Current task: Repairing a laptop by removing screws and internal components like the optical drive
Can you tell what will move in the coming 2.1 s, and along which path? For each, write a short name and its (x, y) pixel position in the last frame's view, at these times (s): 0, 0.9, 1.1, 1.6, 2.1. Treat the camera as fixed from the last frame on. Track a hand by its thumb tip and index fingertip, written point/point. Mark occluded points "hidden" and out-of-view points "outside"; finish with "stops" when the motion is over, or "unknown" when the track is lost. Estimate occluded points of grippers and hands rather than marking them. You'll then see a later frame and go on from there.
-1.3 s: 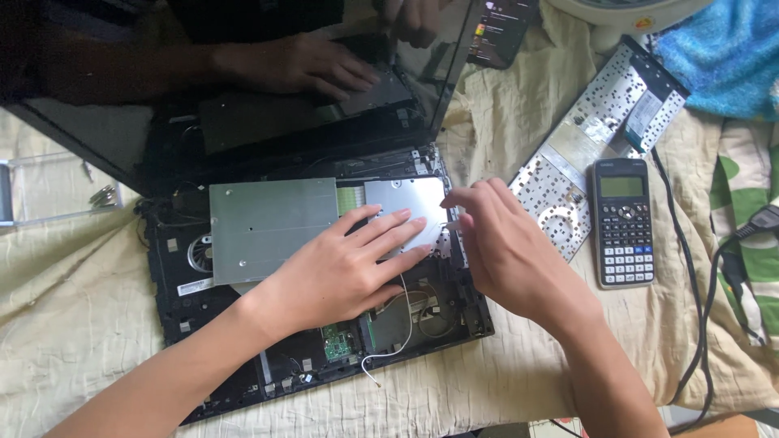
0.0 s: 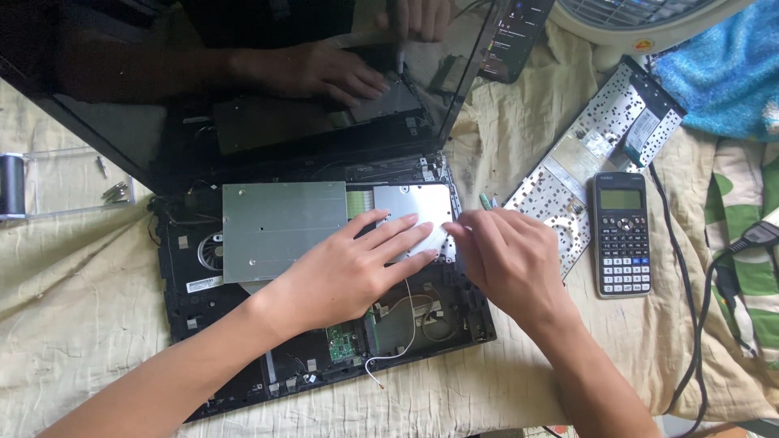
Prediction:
small teal and silver screwdriver: (484, 204) (494, 225) (491, 224) (474, 219) (485, 202)
right hand: (451, 226)/(467, 234) (460, 227)/(449, 201) (470, 226)/(445, 203) (481, 223)/(466, 215) (465, 236)/(457, 233)

